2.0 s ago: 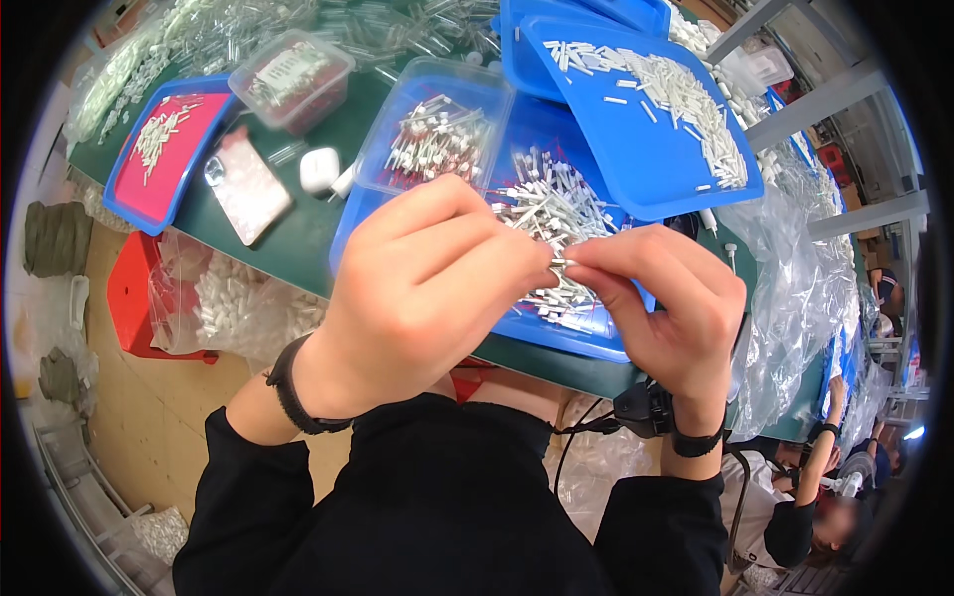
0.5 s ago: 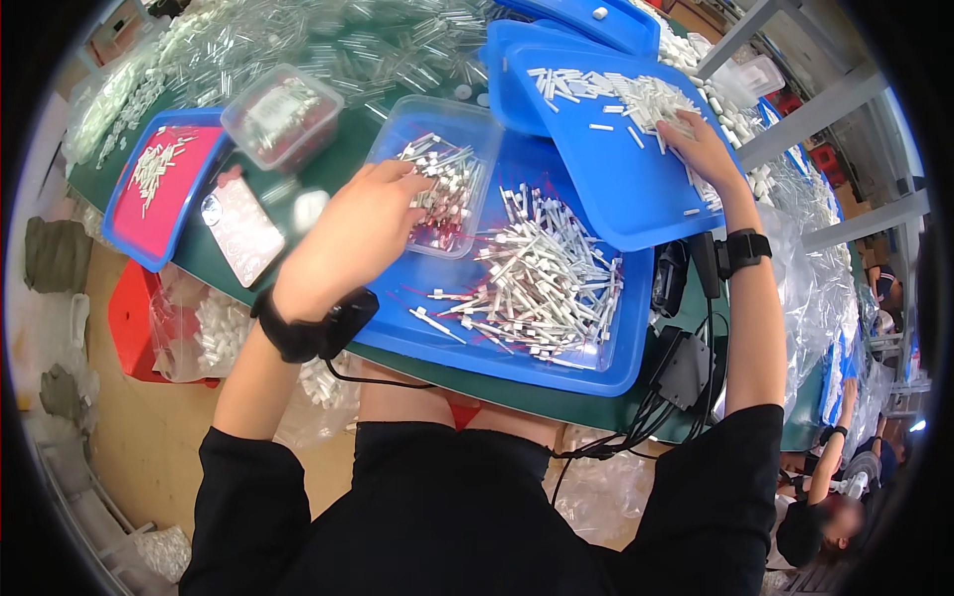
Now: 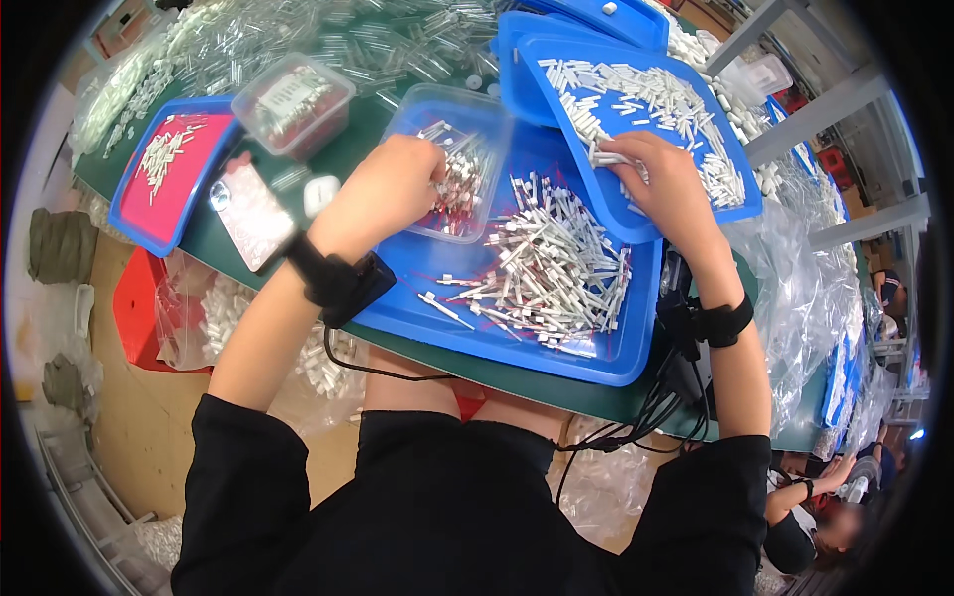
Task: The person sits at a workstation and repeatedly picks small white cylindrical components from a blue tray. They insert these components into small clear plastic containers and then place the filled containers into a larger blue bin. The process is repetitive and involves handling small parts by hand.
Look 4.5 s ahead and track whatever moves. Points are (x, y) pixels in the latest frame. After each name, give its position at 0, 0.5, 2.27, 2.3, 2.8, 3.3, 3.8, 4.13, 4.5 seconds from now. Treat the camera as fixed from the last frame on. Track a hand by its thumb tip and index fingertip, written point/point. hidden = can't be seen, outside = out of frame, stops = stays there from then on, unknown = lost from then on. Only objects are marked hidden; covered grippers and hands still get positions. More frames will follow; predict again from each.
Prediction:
handful of white tubes: (608, 155) (621, 172) hidden hidden hidden hidden hidden hidden hidden
thin white stem with red wire: hidden (420, 152) (596, 265) (595, 265) (558, 263) (548, 293) hidden hidden hidden
small white tube: hidden hidden (623, 270) (622, 270) (608, 268) (559, 297) hidden hidden hidden
small white tube: hidden hidden hidden hidden hidden hidden hidden (612, 164) (648, 139)
left hand: (427, 188)/(433, 174) (406, 162)/(415, 143) (532, 265)/(575, 251) (532, 265)/(575, 252) (516, 280)/(532, 254) (528, 295)/(532, 281) (466, 188)/(462, 158) (428, 188)/(438, 166) (386, 163)/(401, 143)
right hand: (617, 163)/(609, 145) (626, 171)/(622, 150) (625, 281)/(616, 250) (624, 281)/(614, 253) (613, 274)/(616, 262) (570, 302)/(565, 275) (650, 183)/(663, 154) (627, 171)/(633, 158) (654, 153)/(660, 148)

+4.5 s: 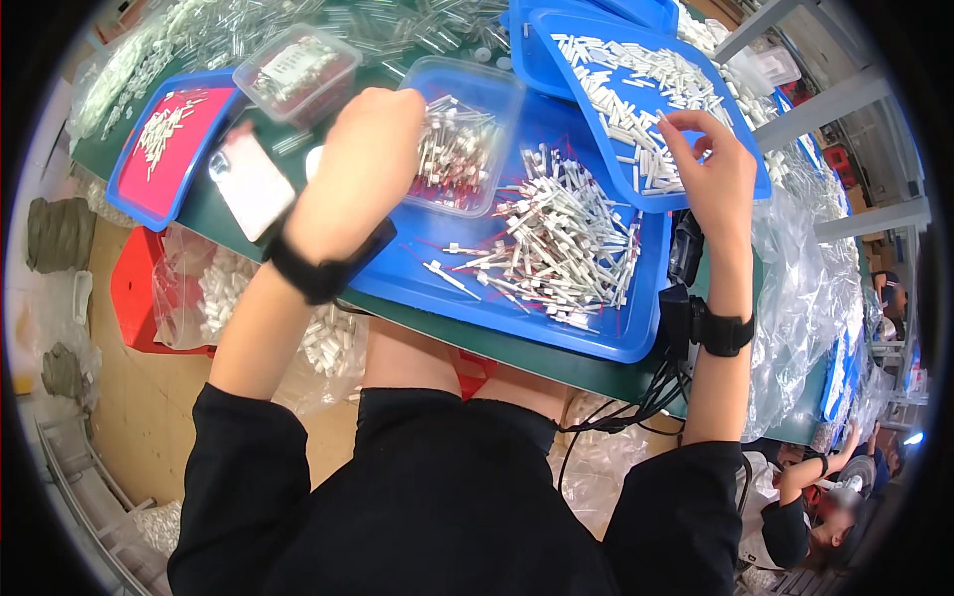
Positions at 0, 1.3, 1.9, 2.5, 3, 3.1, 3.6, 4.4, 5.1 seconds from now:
thin white stem with red wire: (425, 107) (563, 205) (591, 235) (589, 254) (579, 260) (580, 262) (573, 256) hidden hidden
small white tube: (660, 115) (610, 248) (666, 248) (618, 261) (596, 264) (595, 266) (585, 264) hidden hidden
left hand: (394, 129)/(409, 110) (535, 220)/(546, 192) (523, 235)/(538, 234) (534, 254)/(557, 250) (539, 254)/(559, 247) (537, 256)/(557, 255) (543, 256)/(556, 225) (435, 128)/(443, 111) (453, 97)/(449, 90)
right hand: (666, 128)/(672, 124) (614, 254)/(625, 232) (669, 264)/(656, 239) (620, 273)/(614, 249) (609, 270)/(608, 253) (604, 274)/(605, 257) (585, 273)/(593, 251) (630, 157)/(642, 147) (669, 133)/(671, 133)

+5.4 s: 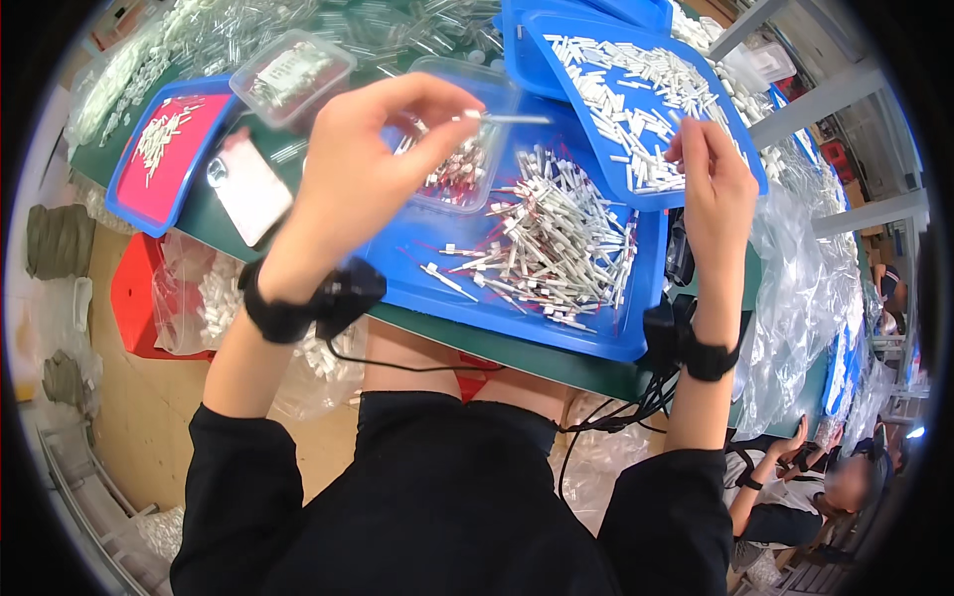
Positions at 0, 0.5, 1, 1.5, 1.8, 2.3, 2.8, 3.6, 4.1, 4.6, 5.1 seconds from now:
thin white stem with red wire: (499, 118) (557, 210) (566, 224) (554, 275) (572, 297) (579, 326) (572, 316) hidden hidden hidden hidden
small white tube: (675, 122) (644, 232) (643, 238) (603, 279) (580, 304) (587, 330) (582, 321) hidden hidden hidden hidden
left hand: (463, 126)/(467, 111) (488, 210)/(508, 184) (497, 220)/(514, 197) (541, 266)/(553, 260) (529, 282)/(542, 276) (532, 302)/(540, 296) (525, 291)/(530, 286) (488, 209)/(502, 190) (443, 171)/(450, 144) (378, 159)/(384, 145) (369, 161)/(377, 152)
right hand: (682, 129)/(672, 132) (649, 246)/(638, 217) (647, 254)/(639, 226) (608, 298)/(624, 277) (621, 336)/(644, 327) (638, 367)/(655, 352) (636, 357)/(649, 346) (657, 360)/(670, 336) (650, 380)/(663, 363) (719, 274)/(730, 265) (651, 252)/(658, 239)

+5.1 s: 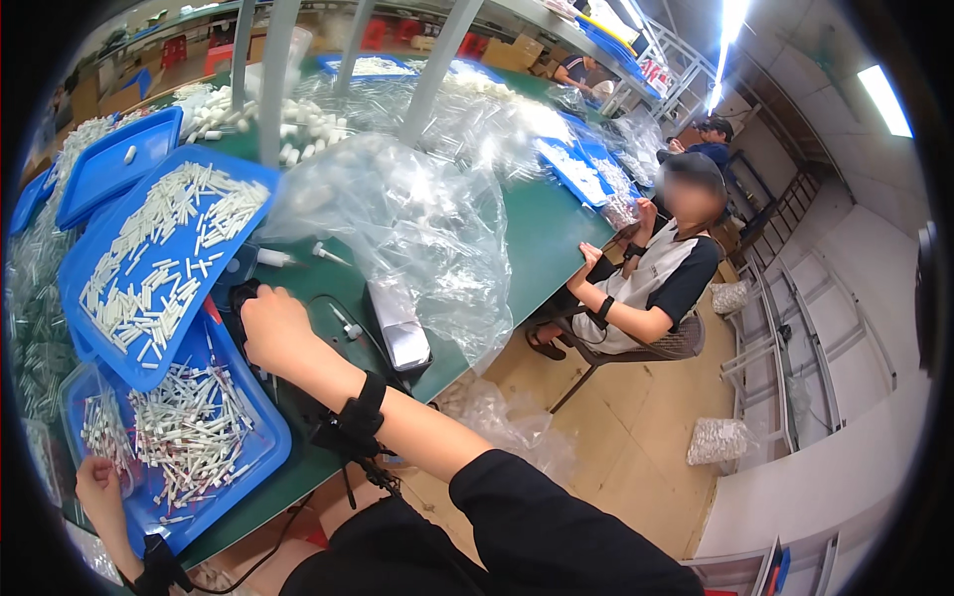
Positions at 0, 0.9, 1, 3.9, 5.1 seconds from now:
large clear plastic bag: (414, 231) (414, 231) (414, 231) (414, 231) (436, 130)
left hand: (106, 474)/(103, 464) (100, 462)/(98, 443) (100, 460)/(100, 442) unknown
right hand: (259, 342)/(257, 325) (262, 336)/(257, 324) (261, 337)/(256, 323) (312, 412)/(309, 401) (495, 115)/(505, 116)

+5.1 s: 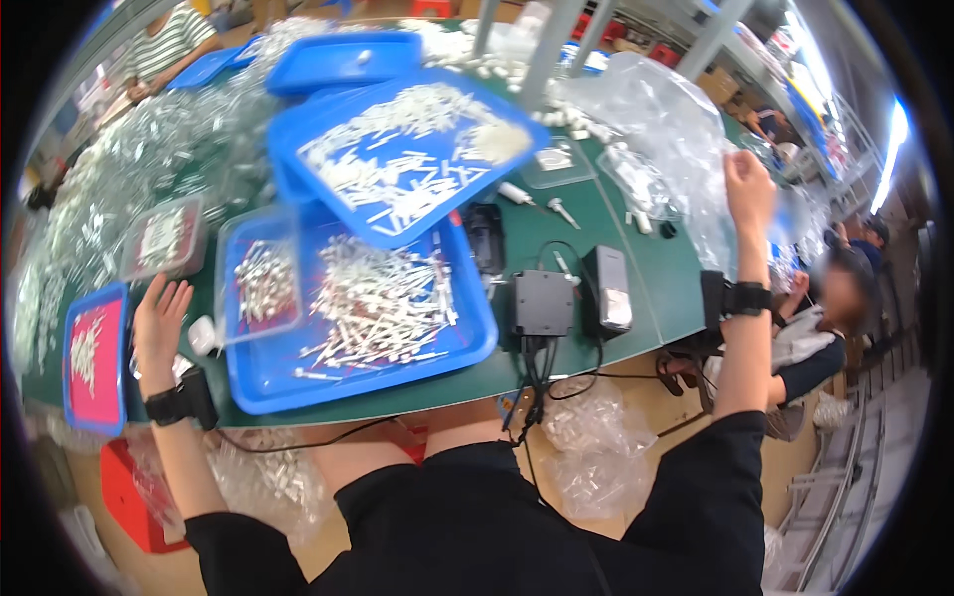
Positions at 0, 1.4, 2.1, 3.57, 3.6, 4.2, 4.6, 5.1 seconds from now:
large clear plastic bag: (678, 149) (617, 201) stops
thin white stem with red wire: hidden hidden (276, 251) (394, 343) (394, 345) hidden hidden hidden
small white tube: hidden (447, 143) (487, 268) (413, 336) (414, 339) hidden hidden hidden
left hand: (153, 282)/(163, 274) (274, 274)/(267, 270) (271, 267)/(265, 264) (372, 350)/(375, 335) (374, 350)/(376, 334) (305, 268)/(300, 248) (279, 272)/(276, 266) (281, 295)/(289, 282)
right hand: (727, 156)/(733, 159) (458, 152)/(451, 138) (490, 278)/(486, 259) (417, 338)/(419, 329) (415, 341)/(419, 331) (422, 196)/(432, 166) (406, 190)/(401, 181) (418, 196)/(405, 181)

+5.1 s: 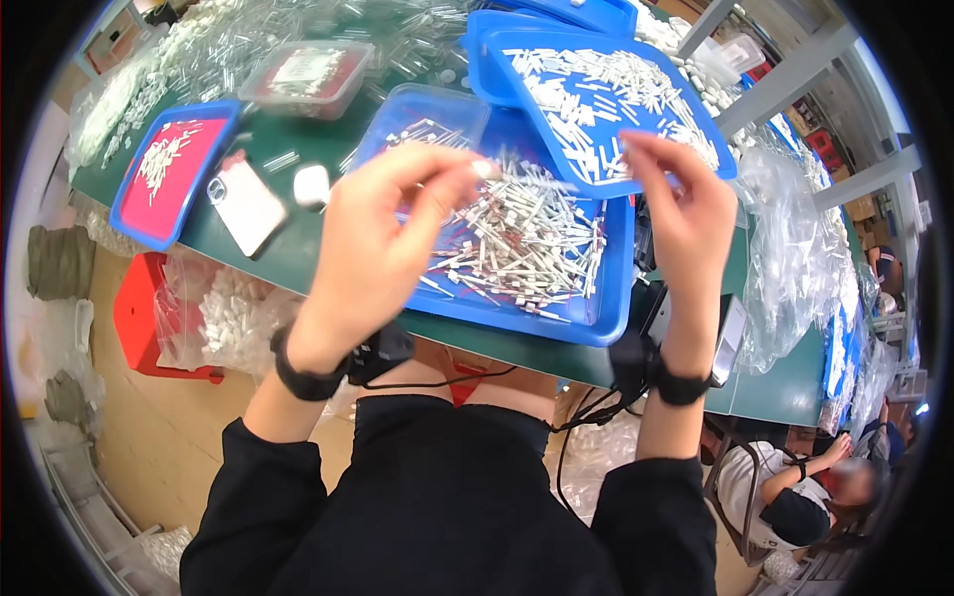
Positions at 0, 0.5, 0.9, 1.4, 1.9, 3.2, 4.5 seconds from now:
thin white stem with red wire: (486, 170) (564, 261) (565, 288) (560, 295) hidden hidden hidden
small white tube: (622, 145) (630, 285) (603, 296) (571, 297) hidden hidden hidden
thin white stem with red wire: hidden hidden hidden hidden hidden (466, 132) (493, 427)
small white tube: hidden hidden hidden hidden hidden (586, 143) (534, 420)
left hand: (462, 178)/(476, 169) (498, 238)/(521, 229) (517, 266)/(546, 260) (524, 281)/(553, 273) (441, 161)/(439, 148) (445, 148)/(448, 136) (445, 415)/(474, 417)
right hand: (639, 158)/(631, 136) (629, 289)/(623, 269) (605, 301)/(608, 280) (560, 303)/(577, 276) (616, 155)/(626, 142) (595, 155)/(586, 148) (532, 427)/(526, 414)

